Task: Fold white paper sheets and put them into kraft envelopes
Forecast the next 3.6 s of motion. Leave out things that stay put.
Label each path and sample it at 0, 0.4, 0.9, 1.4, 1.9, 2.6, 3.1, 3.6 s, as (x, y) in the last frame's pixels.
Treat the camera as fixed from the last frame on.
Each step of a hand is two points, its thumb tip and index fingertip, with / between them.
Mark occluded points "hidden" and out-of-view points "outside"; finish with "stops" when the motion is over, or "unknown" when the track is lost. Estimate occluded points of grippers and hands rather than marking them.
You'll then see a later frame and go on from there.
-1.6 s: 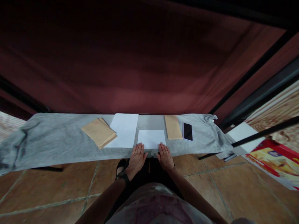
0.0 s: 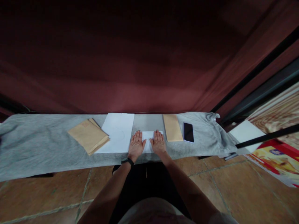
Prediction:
left hand: (145, 140)/(141, 133) (144, 141)/(140, 133) (153, 154)/(151, 144) (148, 154)/(148, 145) (146, 153)/(143, 144) (154, 139)/(153, 132) (147, 143)/(147, 136) (146, 142)/(143, 135)
right hand: (151, 140)/(155, 132) (155, 148)/(160, 139) (158, 151)/(162, 142) (152, 153)/(152, 145) (156, 155)/(159, 145) (156, 155)/(159, 145) (151, 146)/(151, 138) (153, 140)/(157, 132)

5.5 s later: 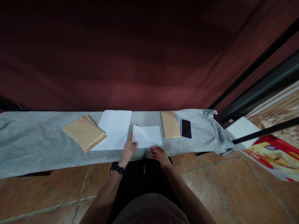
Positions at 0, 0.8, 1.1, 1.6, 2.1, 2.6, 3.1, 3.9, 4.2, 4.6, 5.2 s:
left hand: (137, 144)/(134, 133) (137, 144)/(136, 134) (137, 144)/(134, 133) (137, 141)/(135, 133) (147, 136)/(144, 129) (133, 139)/(132, 130) (138, 138)/(137, 131) (141, 139)/(137, 131) (145, 142)/(143, 134) (143, 149)/(140, 139) (154, 142)/(154, 133)
right hand: (154, 147)/(152, 149) (158, 151)/(154, 145) (157, 147)/(154, 144) (148, 142)/(148, 134) (150, 140)/(150, 132) (150, 140)/(151, 132) (148, 138)/(148, 132) (151, 138)/(154, 130) (152, 144)/(153, 135) (152, 148)/(154, 139) (155, 149)/(156, 141)

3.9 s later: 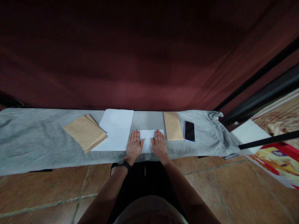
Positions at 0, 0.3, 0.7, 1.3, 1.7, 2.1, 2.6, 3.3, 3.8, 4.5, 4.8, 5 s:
left hand: (143, 140)/(138, 132) (147, 144)/(145, 135) (144, 150)/(142, 141) (156, 143)/(156, 135) (157, 139)/(158, 132) (161, 140)/(163, 134) (161, 147)/(164, 141) (145, 161)/(143, 151) (144, 161)/(143, 149) (142, 152)/(137, 142) (164, 148)/(163, 139) (163, 144)/(162, 135)
right hand: (152, 140)/(156, 132) (154, 146)/(155, 137) (154, 150)/(156, 141) (157, 151)/(158, 143) (159, 152)/(159, 144) (160, 155)/(159, 146) (162, 156)/(162, 147) (142, 153)/(138, 146) (141, 139)/(139, 132) (157, 151)/(162, 142) (161, 152)/(161, 142) (160, 152)/(162, 142)

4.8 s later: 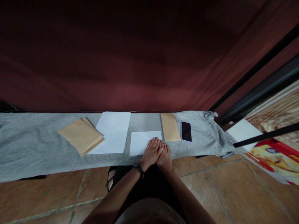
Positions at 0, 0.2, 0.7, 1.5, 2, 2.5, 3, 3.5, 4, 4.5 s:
left hand: (161, 149)/(160, 140) (161, 145)/(159, 136) (144, 144)/(143, 135) (141, 143)/(137, 134) (138, 149)/(133, 140) (146, 158)/(147, 147) (139, 156)/(135, 147) (158, 145)/(156, 136) (144, 142)/(141, 134) (144, 142)/(142, 134)
right hand: (158, 153)/(159, 143) (158, 153)/(159, 143) (150, 147)/(152, 138) (149, 142)/(155, 133) (153, 152)/(159, 143) (150, 158)/(152, 147) (158, 158)/(162, 147) (159, 158)/(162, 148) (156, 154)/(158, 144) (148, 140)/(151, 132)

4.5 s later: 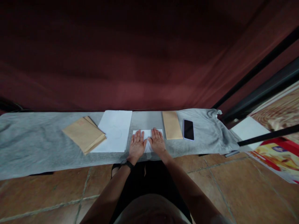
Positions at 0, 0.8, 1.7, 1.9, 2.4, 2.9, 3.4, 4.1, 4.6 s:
left hand: (146, 141)/(143, 132) (143, 145)/(137, 137) (146, 159)/(148, 148) (144, 158)/(142, 147) (137, 152)/(136, 145) (139, 150)/(135, 142) (133, 146)/(131, 141) (133, 142)/(138, 139) (137, 146)/(146, 140)
right hand: (149, 139)/(152, 131) (155, 149)/(160, 139) (150, 160)/(151, 149) (156, 159)/(158, 148) (160, 158)/(163, 147) (159, 158)/(161, 147) (154, 145)/(151, 143) (157, 144)/(154, 141) (164, 156)/(154, 147)

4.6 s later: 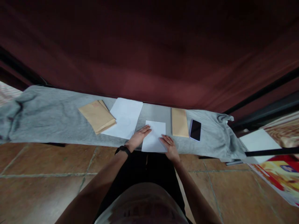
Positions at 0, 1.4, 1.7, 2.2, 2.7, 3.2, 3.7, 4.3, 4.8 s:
left hand: (144, 135)/(152, 132) (157, 135)/(160, 129) (153, 149)/(157, 139) (147, 149)/(156, 145) (147, 149)/(156, 147) (144, 146)/(151, 145) (147, 138)/(148, 137) (147, 133)/(144, 124) (152, 136)/(155, 127)
right hand: (167, 150)/(160, 139) (163, 149)/(160, 140) (163, 148)/(160, 140) (166, 151)/(160, 141) (158, 143)/(154, 138) (161, 136)/(156, 131) (165, 141)/(163, 141) (164, 136)/(164, 138) (157, 136)/(157, 130)

